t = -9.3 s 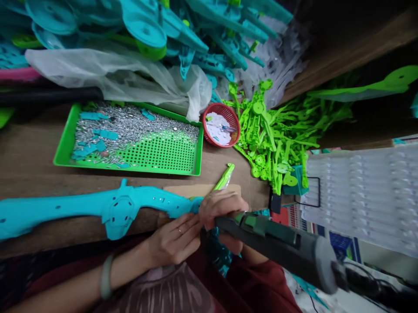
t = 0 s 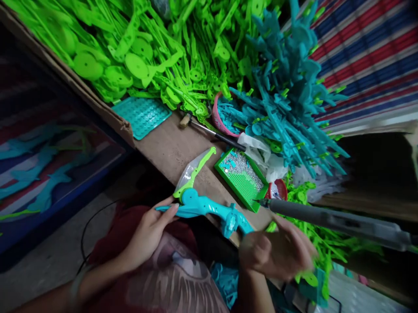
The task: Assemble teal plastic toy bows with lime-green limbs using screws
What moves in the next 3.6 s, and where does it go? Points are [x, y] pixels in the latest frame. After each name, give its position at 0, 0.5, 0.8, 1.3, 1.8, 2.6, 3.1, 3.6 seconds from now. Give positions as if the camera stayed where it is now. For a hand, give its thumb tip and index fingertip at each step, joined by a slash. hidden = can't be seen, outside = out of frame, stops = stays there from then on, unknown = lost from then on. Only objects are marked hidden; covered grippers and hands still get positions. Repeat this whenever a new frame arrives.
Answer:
teal toy bow with lime-green limbs: [223, 216] [209, 207] [207, 203] [208, 201] [208, 202] [225, 205] [205, 204] [228, 208]
left hand: [177, 205]/[179, 196] [178, 207]/[181, 198] [181, 207]/[185, 198] [178, 203]/[182, 195] [179, 197]/[185, 191] [185, 182]/[185, 188] [189, 198]/[185, 186] [181, 193]/[181, 196]

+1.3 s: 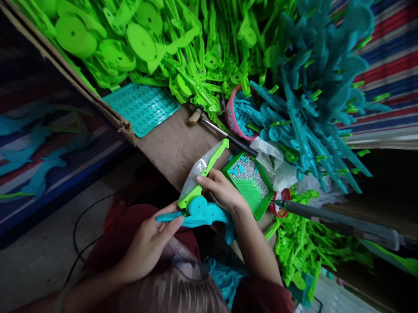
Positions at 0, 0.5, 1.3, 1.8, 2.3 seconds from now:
teal toy bow with lime-green limbs: [216, 215] [216, 216] [234, 222] [211, 217] [234, 221]
left hand: [183, 215]/[186, 201] [184, 209]/[190, 199] [191, 191]/[190, 194] [195, 210]/[191, 193] [186, 204]/[185, 203]
right hand: [195, 176]/[196, 179] [198, 206]/[196, 194] [180, 223]/[194, 187] [199, 205]/[195, 197] [281, 222]/[274, 207]

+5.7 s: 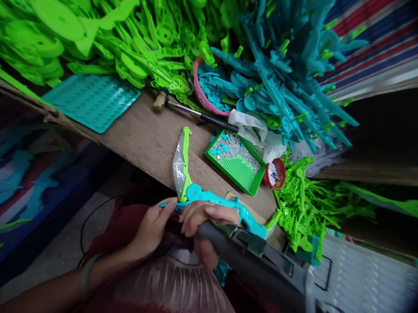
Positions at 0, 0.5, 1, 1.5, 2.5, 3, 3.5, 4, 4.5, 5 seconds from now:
teal toy bow with lime-green limbs: [229, 205] [229, 211] [239, 219] [223, 208] [235, 202] [227, 211] [227, 211] [187, 191] [189, 193] [225, 210]
grey electric screwdriver: hidden [244, 276] [341, 208] [350, 200] [338, 184] stops
small hammer with black handle: [195, 113] [195, 113] [195, 113] [195, 113] [186, 110] [181, 107] [193, 121] [195, 130] [189, 182] [286, 228]
left hand: [176, 200]/[181, 207] [177, 203]/[181, 212] [215, 229]/[216, 204] [244, 223]/[234, 199] [245, 218]/[239, 199] unknown

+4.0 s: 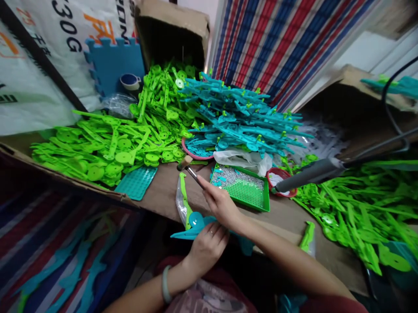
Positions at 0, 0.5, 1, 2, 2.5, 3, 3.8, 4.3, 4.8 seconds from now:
teal toy bow with lime-green limbs: [204, 223] [207, 226] [240, 230] [242, 230] [250, 232] [263, 237] [247, 229] [244, 227] [244, 226]
small hammer with black handle: [195, 176] [201, 214] [302, 228] [321, 224] hidden hidden hidden [326, 219] [326, 219]
left hand: [223, 237]/[228, 232] [223, 243]/[227, 236] [231, 246]/[242, 235] [270, 251]/[280, 243] [313, 272]/[316, 272] [306, 279]/[317, 277] [264, 260]/[272, 253] [243, 243]/[251, 236] [244, 245]/[249, 236]
right hand: [203, 193]/[194, 179] [225, 230]/[210, 215] [315, 257]/[306, 230] [330, 237]/[323, 222] [285, 181]/[293, 185] [289, 179]/[283, 180] [298, 190]/[297, 186] [279, 233]/[274, 233] [281, 237]/[275, 238]

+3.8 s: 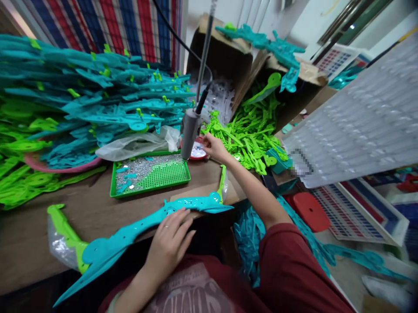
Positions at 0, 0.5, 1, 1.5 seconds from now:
left hand: [189, 229]/[192, 219] [174, 226]/[176, 215] stops
right hand: [205, 149]/[203, 146] [195, 197]/[194, 199] [198, 199]/[196, 202] [198, 201]/[194, 199]

